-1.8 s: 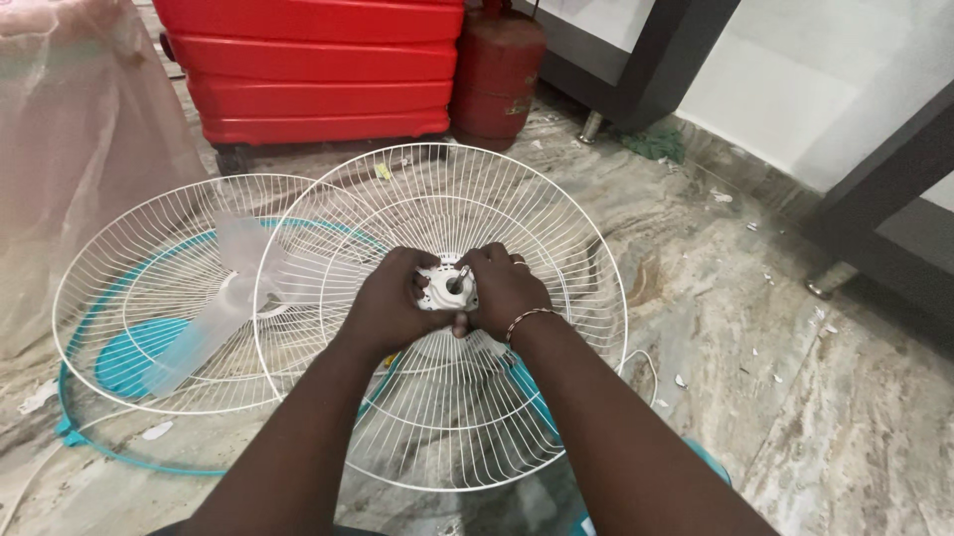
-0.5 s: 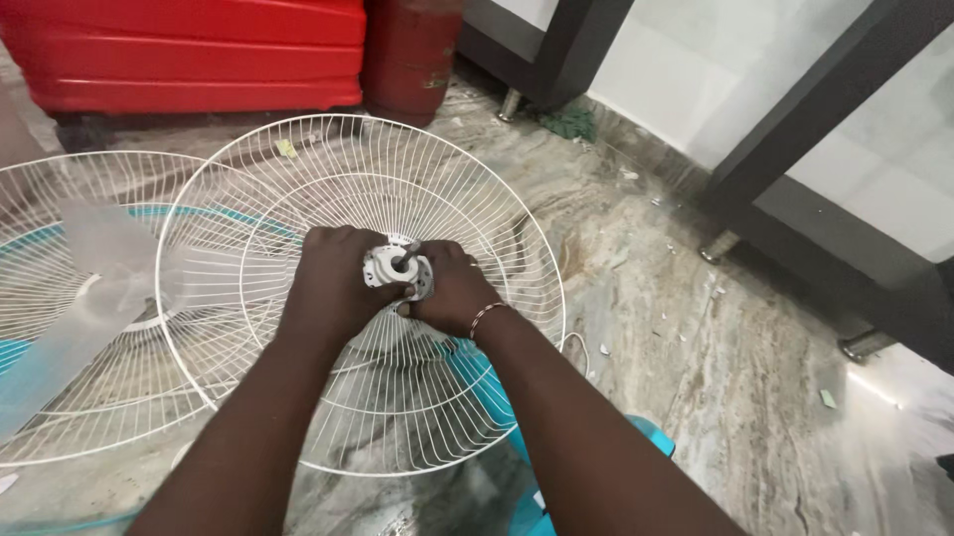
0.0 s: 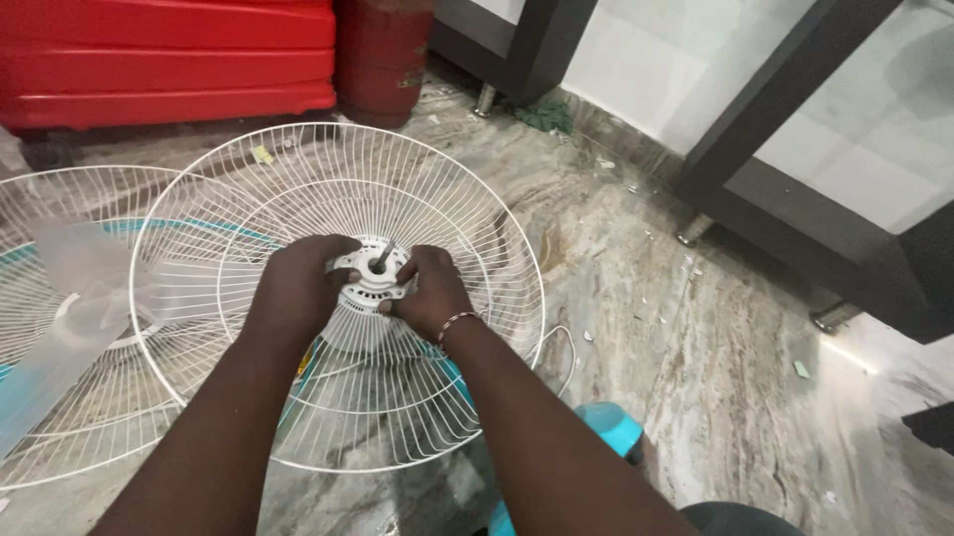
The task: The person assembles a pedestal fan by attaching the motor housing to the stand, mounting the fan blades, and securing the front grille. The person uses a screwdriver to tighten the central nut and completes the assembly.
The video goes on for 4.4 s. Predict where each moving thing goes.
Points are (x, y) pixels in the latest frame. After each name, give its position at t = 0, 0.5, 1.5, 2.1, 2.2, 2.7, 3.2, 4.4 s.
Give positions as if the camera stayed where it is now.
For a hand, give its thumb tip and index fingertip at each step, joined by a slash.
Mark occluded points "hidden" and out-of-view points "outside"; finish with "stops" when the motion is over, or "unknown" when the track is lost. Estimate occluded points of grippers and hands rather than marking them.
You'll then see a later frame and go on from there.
teal fan stand with white motor: (465, 393) (525, 405) (526, 329) stops
left hand: (355, 277)/(352, 244) (358, 274)/(360, 254) (371, 274)/(356, 255) (389, 296)/(357, 258) (394, 302)/(358, 258) (379, 288)/(351, 274) (366, 273)/(351, 270) (387, 286)/(357, 262)
right hand: (379, 316)/(402, 281) (363, 290)/(389, 265) (380, 297)/(382, 247) (399, 291)/(405, 265) (414, 291)/(409, 268) (420, 281)/(414, 277) (407, 283)/(409, 253) (416, 274)/(418, 275)

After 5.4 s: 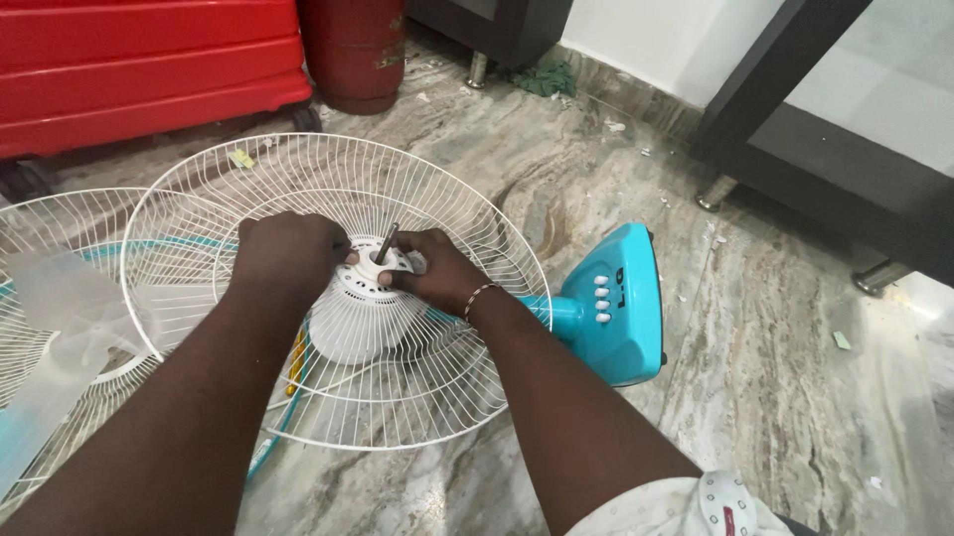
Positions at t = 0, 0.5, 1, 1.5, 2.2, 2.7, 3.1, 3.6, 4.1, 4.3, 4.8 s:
white plastic lock nut: (374, 264) (368, 255) outside hidden hidden hidden hidden hidden hidden hidden hidden
white wire rear fan grille: (340, 286) (344, 280) (366, 266) (357, 274) stops
teal fan stand with white motor: (534, 313) (521, 335) (516, 342) (512, 350) (514, 350) (502, 346) (503, 346) (533, 374) (508, 354) stops
translucent three-blade fan propeller: (76, 345) (76, 345) (76, 345) (76, 345) (48, 298) outside outside (408, 239) (390, 204) (394, 185) (401, 188)
left hand: (343, 258)/(338, 259) (341, 270)/(340, 244) (41, 267)/(50, 259) (191, 340)/(120, 302) (99, 320)/(82, 284) outside outside (383, 267)/(398, 231) (370, 237)/(374, 227) (377, 226)/(376, 218) (385, 216)/(390, 211)
right hand: (377, 286)/(386, 252) (355, 283)/(393, 232) (364, 263)/(391, 234) (368, 270)/(393, 237) (371, 274)/(395, 241) (358, 272)/(386, 238) (352, 269)/(380, 234) (379, 296)/(361, 259) (368, 281)/(384, 239) stops

